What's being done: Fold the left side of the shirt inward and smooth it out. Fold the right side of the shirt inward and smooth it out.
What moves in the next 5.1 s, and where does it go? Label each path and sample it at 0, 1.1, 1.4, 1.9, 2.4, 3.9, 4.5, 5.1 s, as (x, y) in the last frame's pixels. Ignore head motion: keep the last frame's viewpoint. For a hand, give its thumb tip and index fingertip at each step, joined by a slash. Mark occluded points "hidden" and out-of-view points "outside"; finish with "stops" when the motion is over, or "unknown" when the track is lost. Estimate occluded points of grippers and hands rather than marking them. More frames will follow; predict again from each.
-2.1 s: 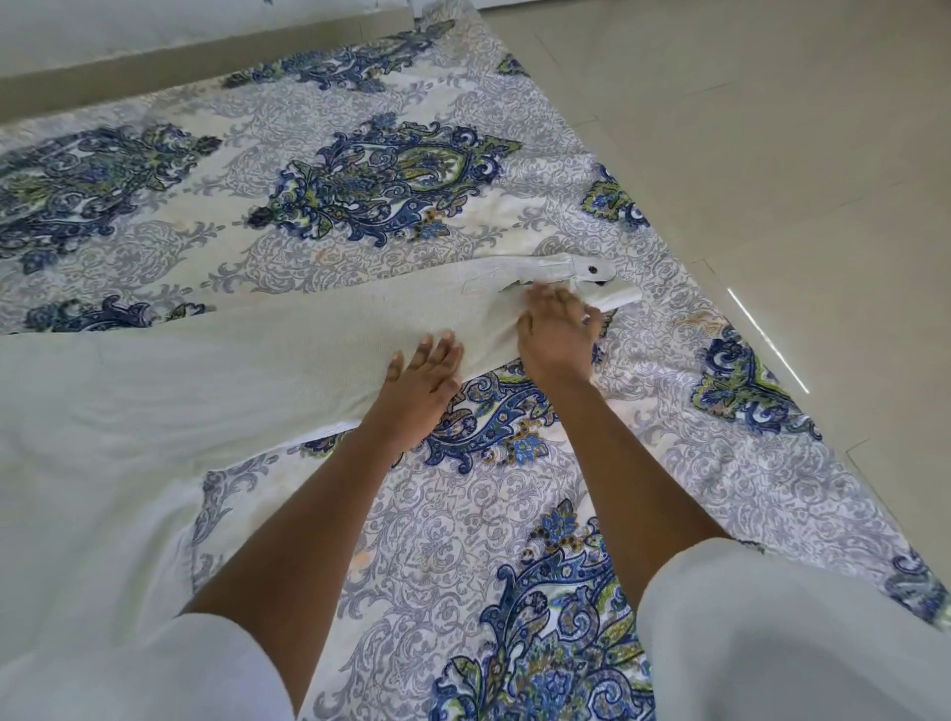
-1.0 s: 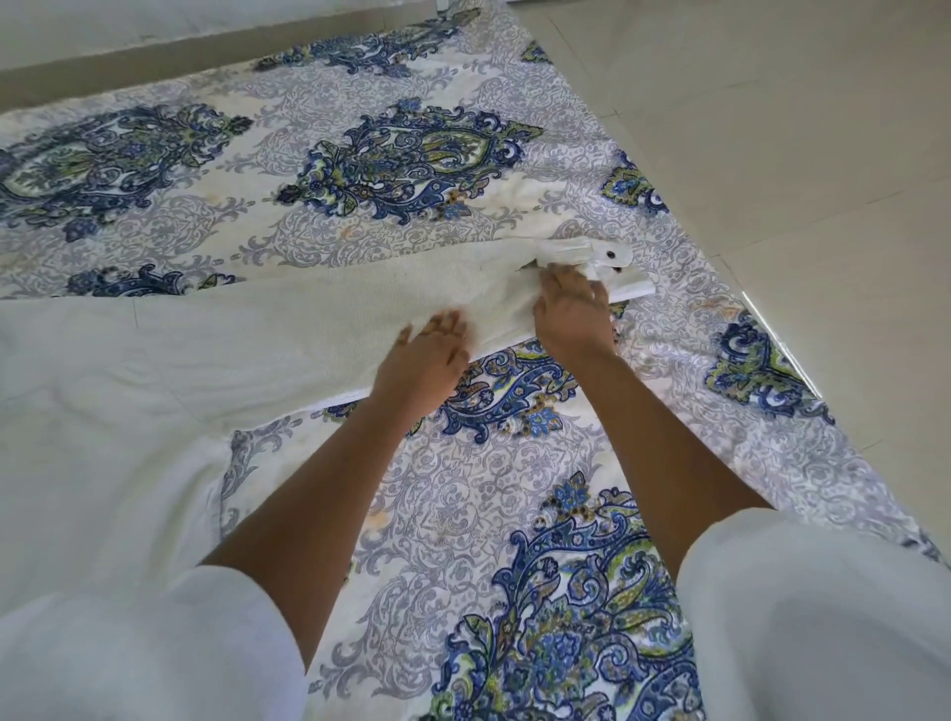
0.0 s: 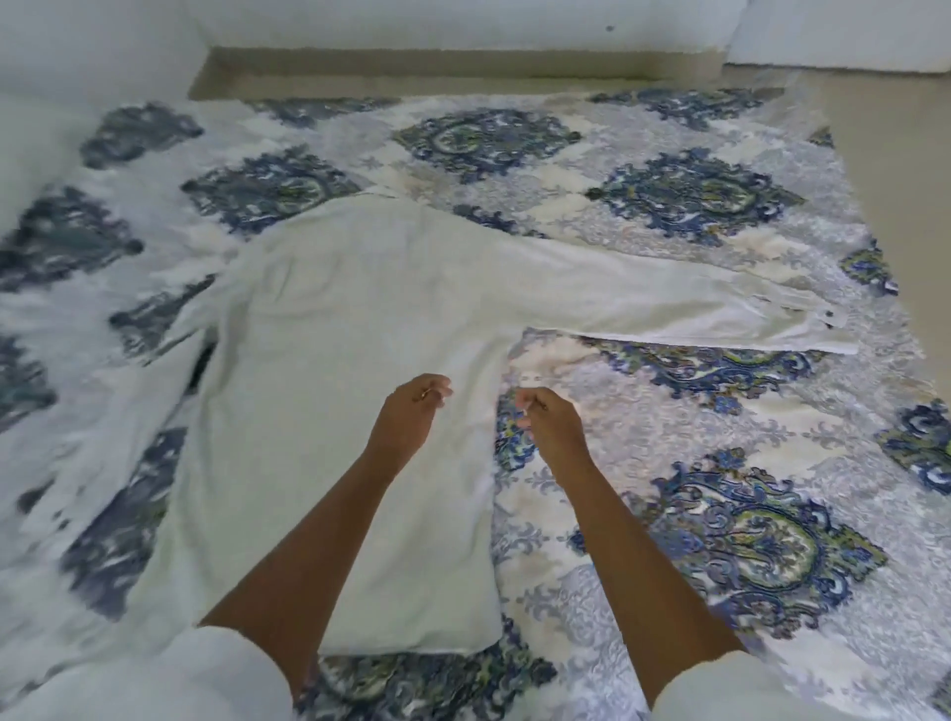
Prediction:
white long-sleeved shirt: (364, 387) (361, 381) (360, 371) (357, 365) (353, 370) (358, 421) (362, 398) (366, 395)
left hand: (434, 396)/(451, 394) (408, 457)/(433, 457) (455, 442)/(479, 432) (457, 542)/(484, 507) (388, 644)/(420, 594) (295, 665)/(293, 669) (182, 614)/(162, 638) (136, 603)/(120, 615)
right hand: (528, 402)/(512, 407) (477, 458)/(490, 452) (491, 522)/(497, 521) (482, 622)/(504, 621) (467, 644)/(463, 651) (351, 664)/(344, 670) (303, 658)/(311, 627) (313, 656)/(311, 652)

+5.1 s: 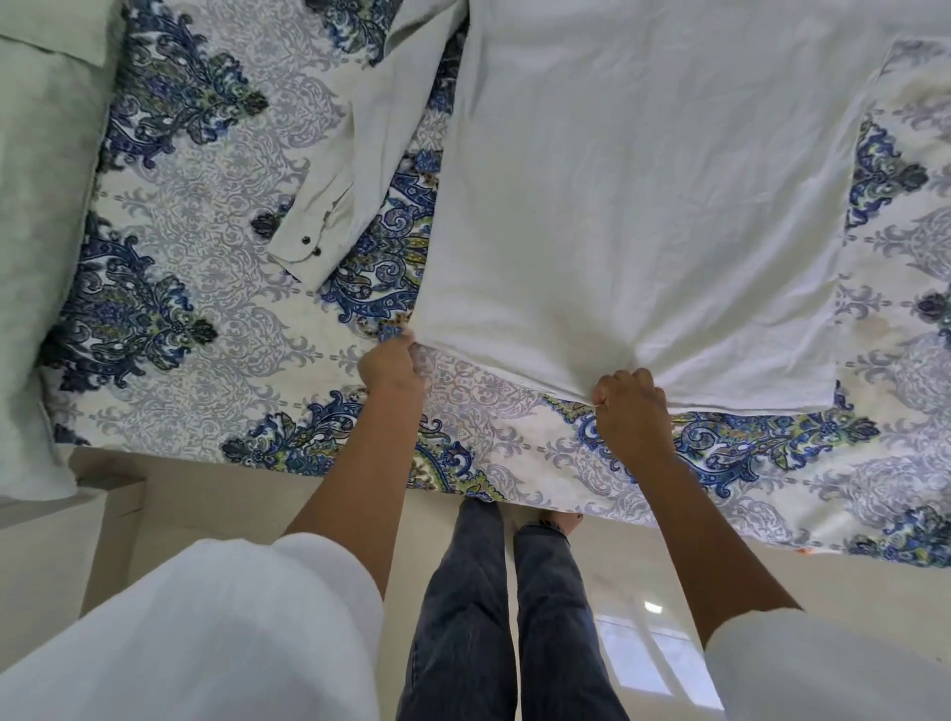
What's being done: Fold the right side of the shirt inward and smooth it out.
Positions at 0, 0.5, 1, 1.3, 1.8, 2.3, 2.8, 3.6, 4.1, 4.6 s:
white long-sleeved shirt: (654, 126) (654, 125) (645, 126) (634, 130) (630, 118) (636, 109) (645, 127) (652, 124) (631, 79) (604, 33)
left hand: (410, 337)/(407, 343) (405, 307)/(398, 316) (525, 319)/(505, 265) (629, 353)/(637, 303) (649, 286)/(650, 241) (640, 167)/(623, 119) (564, 94)/(529, 56) (504, 60)/(490, 25) (351, 85)/(357, 120) outside
right hand: (613, 397)/(599, 397) (596, 393)/(594, 400) (670, 345)/(706, 320) (674, 323)/(714, 294) (726, 296)/(745, 265) (808, 184)/(841, 157) (765, 105)/(797, 88) (561, 72)/(573, 46) (442, 26)/outside outside

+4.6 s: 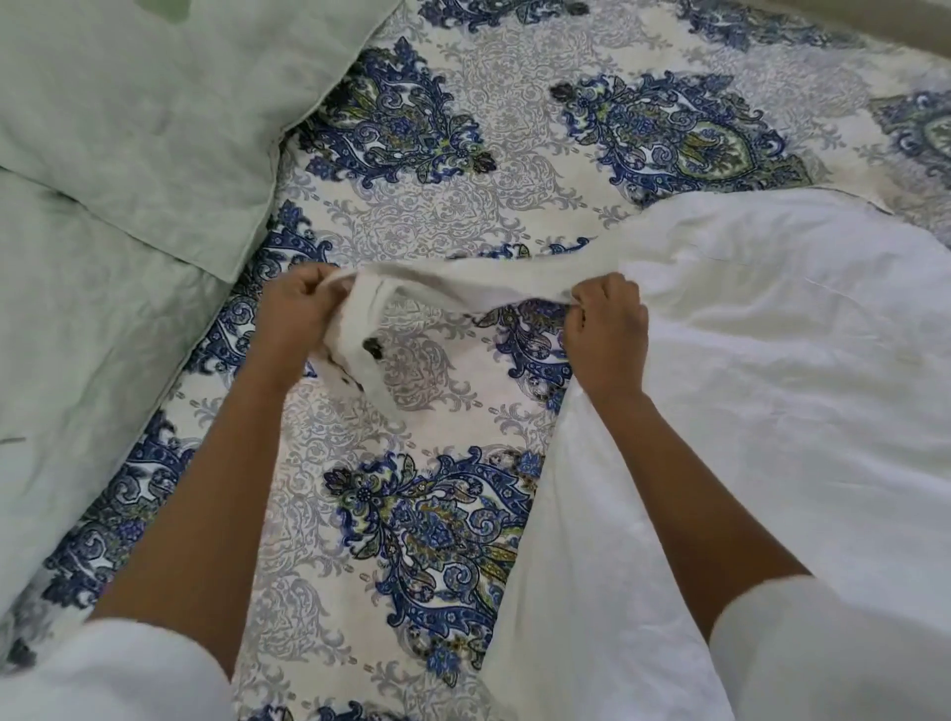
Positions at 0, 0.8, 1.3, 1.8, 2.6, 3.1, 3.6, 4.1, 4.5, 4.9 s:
white long-sleeved shirt: (788, 498) (747, 452) (694, 411) (679, 411) (756, 422) (790, 439) (781, 441) (772, 442) stops
left hand: (348, 282)/(360, 283) (319, 325)/(338, 341) (246, 259)/(245, 258) (198, 241)/(203, 237) (364, 236)/(361, 200) (444, 213)/(439, 213) (569, 206)/(566, 207) (605, 201)/(602, 200) (628, 179)/(617, 189) (702, 205)/(701, 207)
right hand: (582, 309)/(579, 301) (477, 292)/(479, 267) (415, 270)/(406, 260) (356, 341)/(366, 301) (560, 256)/(558, 235) (680, 210)/(678, 190) (716, 217)/(703, 205) (717, 218)/(722, 204) (748, 282)/(746, 262) (735, 265)/(742, 240)

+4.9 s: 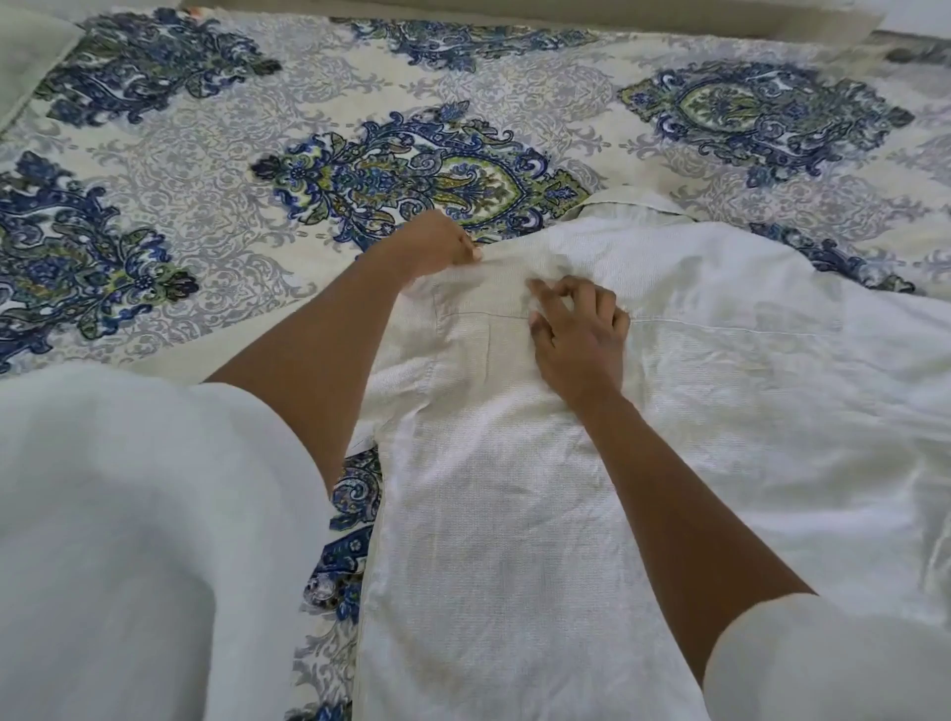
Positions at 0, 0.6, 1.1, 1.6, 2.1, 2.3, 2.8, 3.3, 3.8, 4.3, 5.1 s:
white long-sleeved shirt: (654, 535) (660, 542) (665, 544) (666, 542) (671, 549) (671, 573) (685, 615) (709, 646) (718, 689) (718, 696) (723, 706)
left hand: (477, 253)/(475, 258) (475, 260)/(462, 262) (467, 243)/(462, 243) (468, 244)/(460, 248) (461, 267)/(467, 263) (461, 372)/(467, 352) (474, 543)/(481, 542) outside outside outside outside
right hand: (538, 315)/(537, 281) (519, 301)/(533, 295) (505, 340)/(513, 334) (520, 322)/(511, 336) (536, 371)/(523, 359) (538, 361)/(523, 355) (563, 553)/(540, 555) outside outside outside outside

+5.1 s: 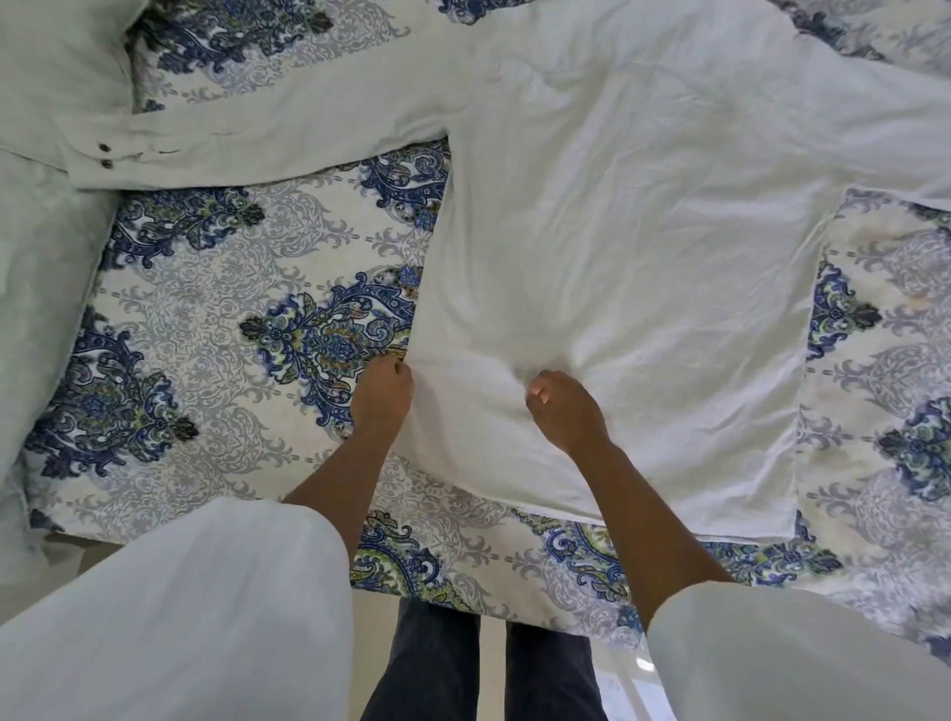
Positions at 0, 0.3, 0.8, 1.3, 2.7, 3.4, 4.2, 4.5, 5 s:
white long-sleeved shirt: (627, 268) (629, 270) (608, 246) (608, 242) (608, 215) (589, 199) (603, 204) (607, 206) (615, 214)
left hand: (394, 362)/(392, 380) (406, 322)/(407, 335) (403, 246)/(402, 260) (444, 192)/(441, 195) (387, 160)/(381, 145) (309, 123)/(301, 141) (279, 164)/(267, 140) (411, 97)/(405, 96) (411, 24)/(414, 25)
right hand: (534, 393)/(533, 399) (526, 352)/(524, 361) (506, 265)/(499, 260) (495, 249)/(485, 252) (444, 123)/(457, 119) (438, 150)/(430, 141) (421, 129)/(418, 129) (500, 109)/(501, 98) (477, 117)/(497, 100)

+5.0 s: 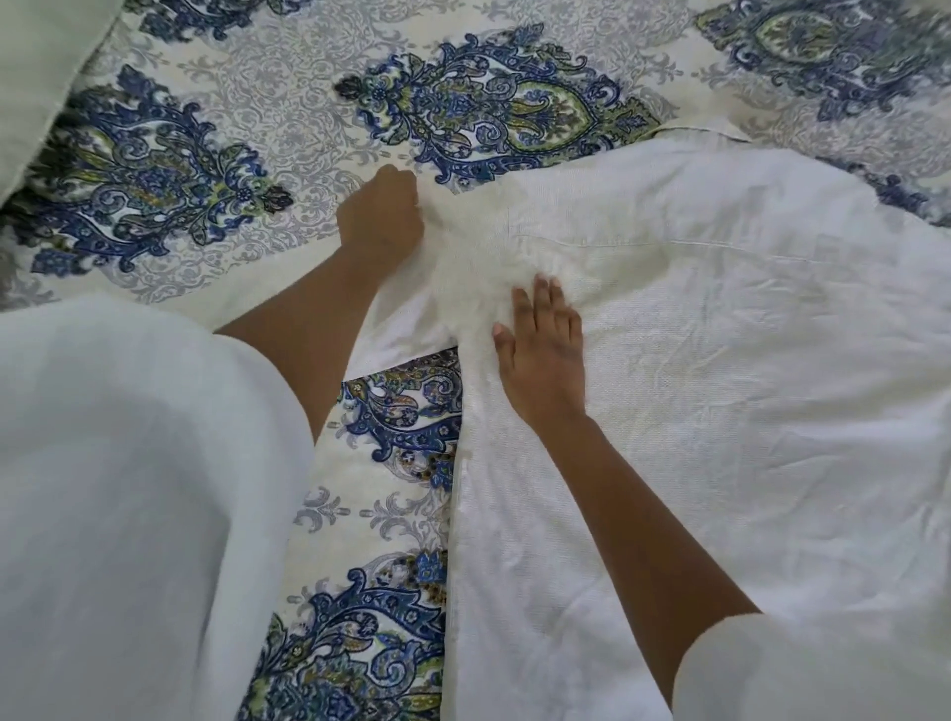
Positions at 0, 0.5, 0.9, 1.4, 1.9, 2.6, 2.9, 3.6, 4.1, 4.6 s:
white long-sleeved shirt: (713, 453) (711, 457) (698, 443) (629, 426) (615, 426) (602, 432) (635, 438) (708, 441) (670, 436) (616, 433)
left hand: (400, 200)/(403, 196) (443, 305)/(423, 256) (360, 280)/(340, 227) (167, 328)/(163, 293) (59, 316)/(66, 310) (239, 364)/(229, 307) (201, 344)/(192, 303) (416, 279)/(403, 225) (303, 356)/(292, 305) (73, 414)/(52, 367)
right hand: (504, 322)/(521, 286) (563, 297)/(592, 258) (502, 260)/(509, 220) (382, 283)/(390, 242) (348, 332)/(353, 288) (268, 328)/(263, 277) (293, 295)/(291, 250) (464, 244)/(484, 202) (367, 322)/(382, 269) (349, 325)/(366, 271)

